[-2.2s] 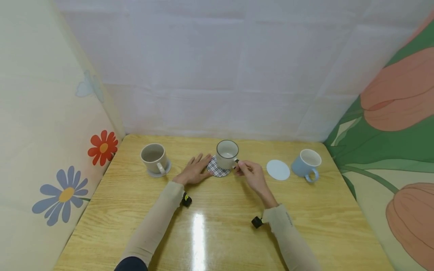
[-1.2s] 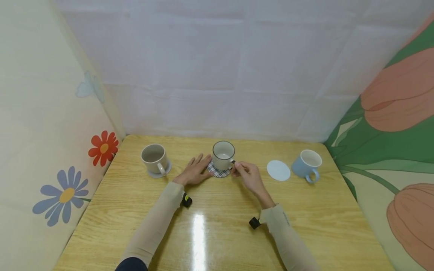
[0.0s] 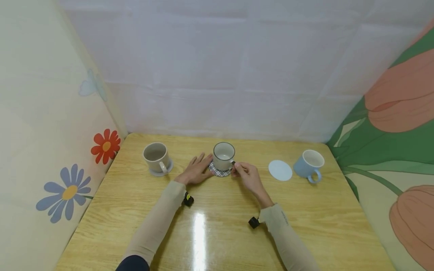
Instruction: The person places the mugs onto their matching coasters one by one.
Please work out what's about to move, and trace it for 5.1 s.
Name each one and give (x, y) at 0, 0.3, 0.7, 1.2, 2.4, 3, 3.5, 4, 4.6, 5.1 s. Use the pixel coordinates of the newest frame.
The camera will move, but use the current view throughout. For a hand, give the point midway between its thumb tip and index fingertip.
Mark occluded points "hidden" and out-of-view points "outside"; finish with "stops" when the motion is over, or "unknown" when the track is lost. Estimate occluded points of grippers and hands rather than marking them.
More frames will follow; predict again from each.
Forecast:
right hand: (237, 168) (237, 168) (237, 168) (237, 169) (241, 168) (247, 168) (256, 167) (267, 167) (280, 165) (288, 163)

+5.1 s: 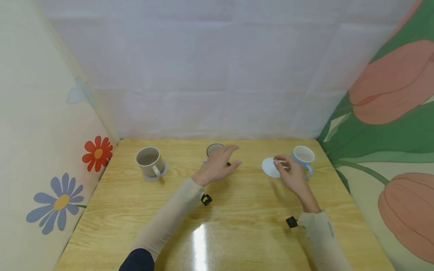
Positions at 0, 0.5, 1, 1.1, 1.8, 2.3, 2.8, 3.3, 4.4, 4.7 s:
left hand: (244, 154) (254, 155) (260, 156) (261, 156) (269, 157) (269, 158) (271, 160) (272, 161) (272, 165) (272, 165)
right hand: (280, 160) (286, 157) (293, 157) (296, 157) (313, 159) (318, 161) (320, 164) (319, 169) (316, 172) (315, 173)

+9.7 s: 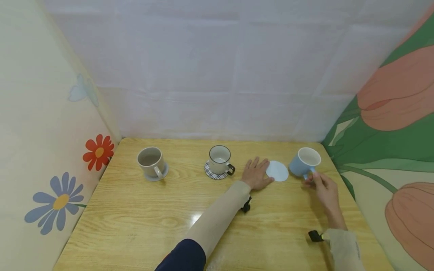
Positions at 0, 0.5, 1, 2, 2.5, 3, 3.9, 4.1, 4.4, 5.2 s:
light blue mug: (305, 162) (304, 161) (303, 161) (299, 161) (297, 161) (294, 162) (290, 162) (289, 162) stops
right hand: (317, 177) (316, 177) (316, 177) (312, 178) (309, 177) (307, 177) (303, 177) (302, 177) (301, 177) (298, 177)

